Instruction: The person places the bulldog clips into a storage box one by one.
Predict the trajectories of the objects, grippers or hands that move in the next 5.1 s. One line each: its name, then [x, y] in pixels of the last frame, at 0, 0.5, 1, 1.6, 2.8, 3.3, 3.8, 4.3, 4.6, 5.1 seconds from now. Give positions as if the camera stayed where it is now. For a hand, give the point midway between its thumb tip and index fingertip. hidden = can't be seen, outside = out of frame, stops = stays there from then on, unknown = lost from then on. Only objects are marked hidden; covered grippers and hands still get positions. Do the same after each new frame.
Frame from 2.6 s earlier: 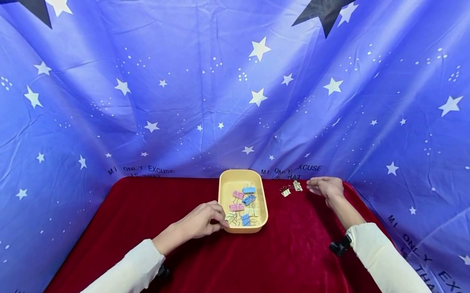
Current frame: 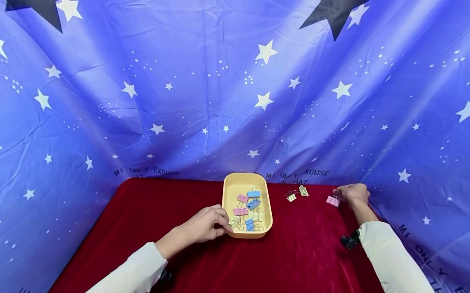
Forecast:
pink binder clip: [333, 200] [328, 200] [322, 200] [302, 191] [261, 191] [246, 192] [234, 200] [231, 208] stops

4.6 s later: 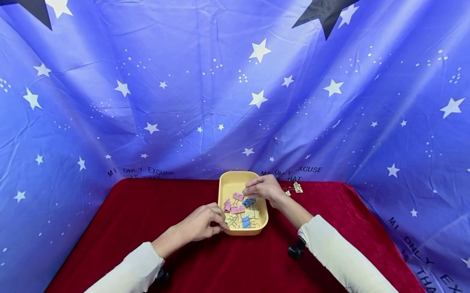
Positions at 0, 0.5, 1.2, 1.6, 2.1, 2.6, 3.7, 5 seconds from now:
pale yellow binder clip: [288, 193] [288, 193] [288, 193] [288, 193] [287, 197] [286, 203] [261, 177] [246, 185]
right hand: [252, 190] [277, 181] [290, 185] [290, 186] [289, 190] [293, 196] [273, 175] [259, 177]

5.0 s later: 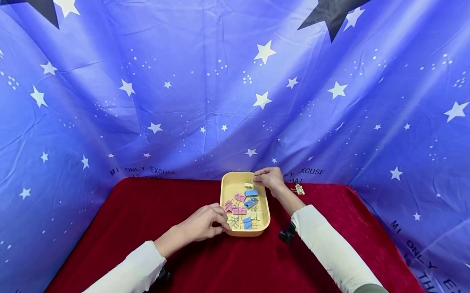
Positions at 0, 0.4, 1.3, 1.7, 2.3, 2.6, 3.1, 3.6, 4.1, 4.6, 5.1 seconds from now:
pale yellow binder clip: [300, 190] [300, 190] [300, 190] [299, 188] [298, 190] [297, 190] [295, 190] [292, 190] [280, 184] [265, 178] [247, 182]
right hand: [261, 178] [271, 178] [304, 184] [304, 185] unknown

